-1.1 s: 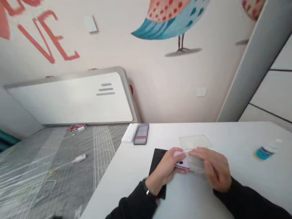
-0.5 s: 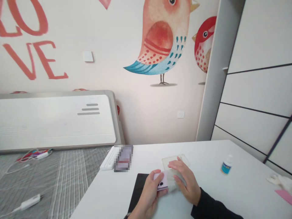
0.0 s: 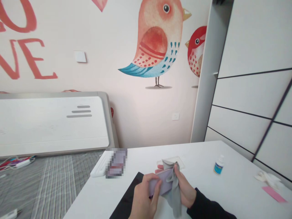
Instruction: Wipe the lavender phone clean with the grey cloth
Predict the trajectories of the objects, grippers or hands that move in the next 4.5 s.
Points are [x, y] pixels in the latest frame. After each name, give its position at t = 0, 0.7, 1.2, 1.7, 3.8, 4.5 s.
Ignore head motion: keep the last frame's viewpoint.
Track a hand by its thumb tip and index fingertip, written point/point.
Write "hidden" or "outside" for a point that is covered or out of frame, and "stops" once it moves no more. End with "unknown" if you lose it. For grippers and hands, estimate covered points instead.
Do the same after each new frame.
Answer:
lavender phone: [162, 182] [168, 187] [156, 187] [161, 181] [178, 182] [191, 195]
grey cloth: [174, 190] [180, 189] [171, 186] [180, 194] hidden [179, 174]
left hand: [160, 182]/[155, 180] [164, 193]/[165, 194] [158, 181]/[158, 181] [156, 176]/[154, 177] [174, 195]/[174, 193] [173, 199]/[178, 195]
right hand: [174, 164]/[159, 168] [176, 160]/[157, 171] [181, 163]/[173, 153] [175, 162]/[161, 164] unknown

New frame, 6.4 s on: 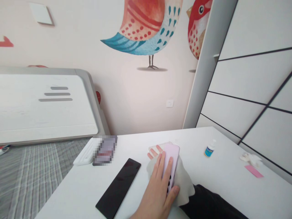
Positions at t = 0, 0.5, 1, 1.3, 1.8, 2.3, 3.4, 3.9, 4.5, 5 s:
lavender phone: [170, 164] [171, 149] [171, 150] [162, 180] [176, 155] hidden hidden hidden [156, 171] [152, 171]
grey cloth: hidden [166, 162] [167, 161] [170, 176] [172, 170] [157, 174] [159, 170] [160, 171] [149, 166] [145, 167]
left hand: [177, 187]/[173, 159] [155, 164]/[168, 156] [155, 167]/[160, 163] [156, 161]/[168, 157] [153, 162]/[165, 159] [160, 171]/[159, 161] [150, 157]/[146, 149] [148, 162]/[142, 147] [148, 160]/[159, 155] [142, 157]/[153, 154]

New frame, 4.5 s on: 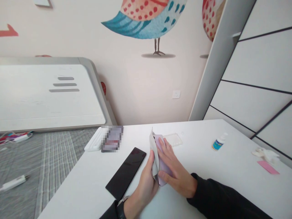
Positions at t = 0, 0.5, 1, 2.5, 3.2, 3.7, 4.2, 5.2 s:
lavender phone: [161, 161] [157, 160] [160, 153] [168, 171] [168, 167] [166, 176] [170, 158] [163, 150]
grey cloth: [154, 155] [150, 157] [155, 163] [175, 191] [156, 167] [157, 168] [163, 182] [157, 163]
left hand: [153, 150]/[164, 146] [147, 147]/[159, 144] [154, 150]/[161, 148] [167, 161]/[175, 169] [157, 152]/[172, 152] [157, 152]/[174, 151] [166, 162]/[172, 157] [160, 167]/[176, 157]
right hand: [159, 172]/[156, 146] [158, 194]/[154, 154] [162, 178]/[157, 148] [167, 155]/[169, 148] [169, 152]/[171, 143] [165, 159]/[170, 151] [173, 141]/[174, 139] [162, 166]/[164, 149]

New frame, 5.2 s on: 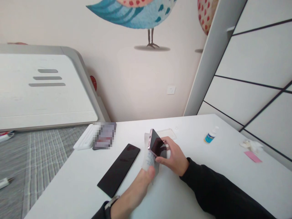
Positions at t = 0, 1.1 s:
lavender phone: [156, 145] [146, 148]
grey cloth: [149, 158] [129, 143]
left hand: [152, 162]/[168, 151] [141, 140]/[138, 148]
right hand: [155, 161]/[157, 144] [164, 149]/[151, 147]

